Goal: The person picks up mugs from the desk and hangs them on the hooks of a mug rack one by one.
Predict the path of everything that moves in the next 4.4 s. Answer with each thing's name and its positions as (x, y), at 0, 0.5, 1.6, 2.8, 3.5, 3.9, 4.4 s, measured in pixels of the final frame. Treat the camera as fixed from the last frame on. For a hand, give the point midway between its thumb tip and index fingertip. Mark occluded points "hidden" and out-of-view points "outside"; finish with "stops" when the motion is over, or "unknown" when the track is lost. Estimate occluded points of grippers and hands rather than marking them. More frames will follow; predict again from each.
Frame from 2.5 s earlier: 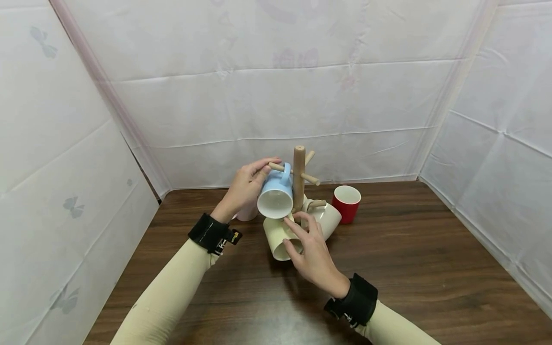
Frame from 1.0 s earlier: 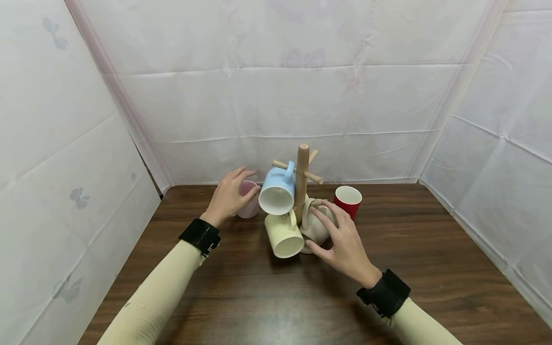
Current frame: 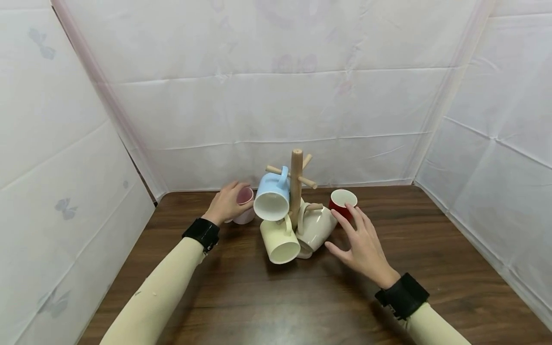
pink mug: (243, 206) (244, 207) (243, 207) (231, 218) (230, 245) (241, 255) (257, 252)
left hand: (246, 195) (247, 195) (246, 196) (227, 203) (220, 226) (224, 233) (239, 229)

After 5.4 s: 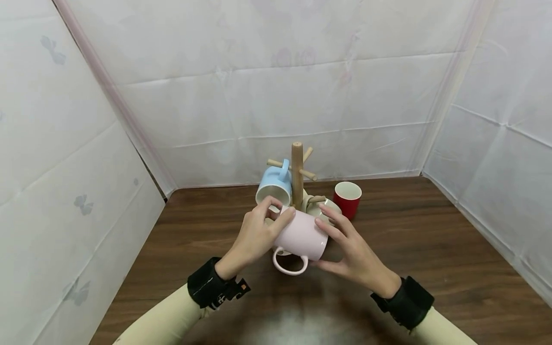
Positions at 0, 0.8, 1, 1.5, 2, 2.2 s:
pink mug: (301, 236) (308, 232) (310, 229) (317, 224) (317, 223) (319, 219)
left hand: (281, 212) (289, 210) (290, 210) (292, 223) (291, 222) (293, 218)
right hand: (308, 245) (313, 241) (316, 238) (325, 230) (327, 228) (330, 222)

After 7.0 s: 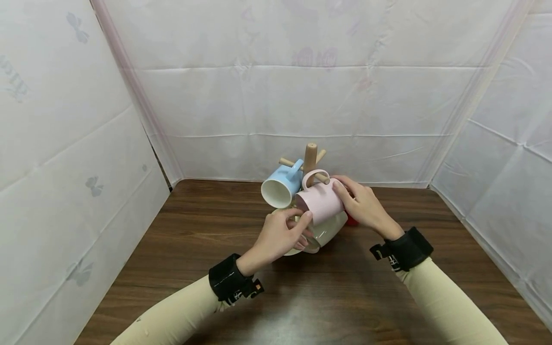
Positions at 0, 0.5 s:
left hand: (305, 219) (284, 197)
right hand: (326, 182) (338, 189)

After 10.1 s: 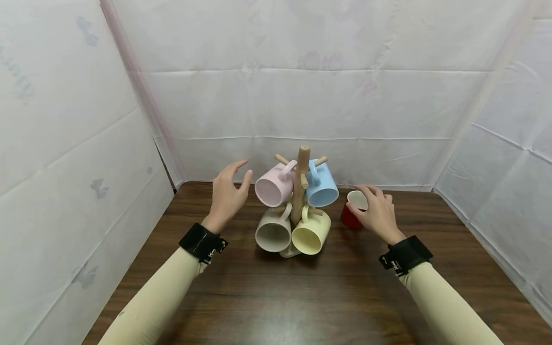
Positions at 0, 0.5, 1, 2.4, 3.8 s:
left hand: (243, 167) (232, 194) (232, 202) (243, 199) (271, 216)
right hand: (345, 196) (341, 199) (342, 202) (356, 202) (358, 220)

